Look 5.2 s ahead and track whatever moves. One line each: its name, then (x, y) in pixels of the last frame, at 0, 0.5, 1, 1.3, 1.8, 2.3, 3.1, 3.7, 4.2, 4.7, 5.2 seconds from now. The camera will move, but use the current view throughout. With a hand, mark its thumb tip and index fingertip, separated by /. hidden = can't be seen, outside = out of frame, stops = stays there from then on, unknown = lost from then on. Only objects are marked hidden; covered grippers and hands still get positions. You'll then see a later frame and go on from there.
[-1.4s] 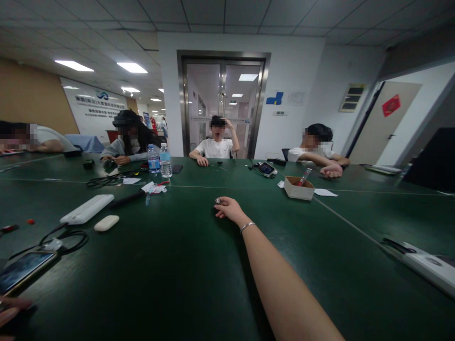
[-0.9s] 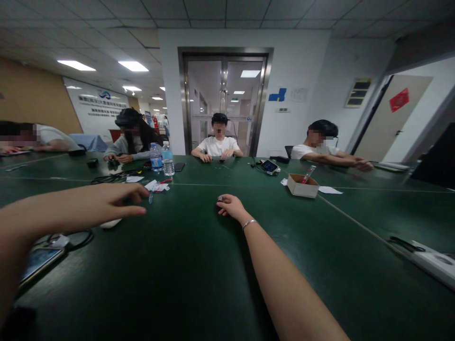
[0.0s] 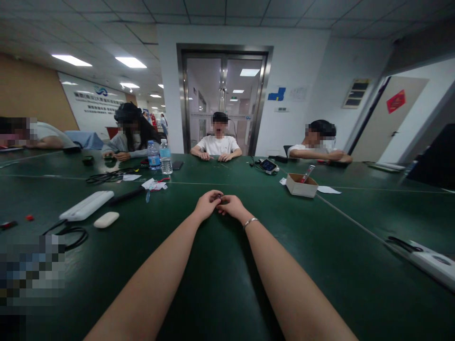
right hand: (217, 207)/(216, 201) (217, 204)/(218, 202) (226, 202)/(224, 195) (226, 202)/(225, 195) (227, 199)/(225, 194) stops

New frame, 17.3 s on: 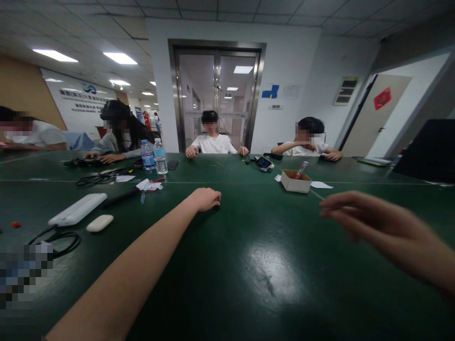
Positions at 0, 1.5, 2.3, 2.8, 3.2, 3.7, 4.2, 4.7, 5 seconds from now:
left hand: (219, 204)/(219, 202) (217, 194)/(215, 198) (216, 195)/(215, 197) (216, 195)/(213, 203) (215, 193)/(213, 205) (215, 194)/(213, 201) (217, 199)/(215, 196) (214, 193)/(216, 193) (213, 195)/(216, 194)

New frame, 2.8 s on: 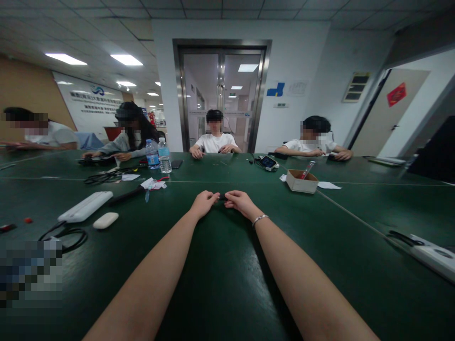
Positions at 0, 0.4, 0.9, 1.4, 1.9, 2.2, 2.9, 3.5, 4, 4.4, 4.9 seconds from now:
left hand: (219, 194)/(216, 202) (218, 192)/(216, 205) (218, 193)/(217, 201) (221, 199)/(219, 195) stops

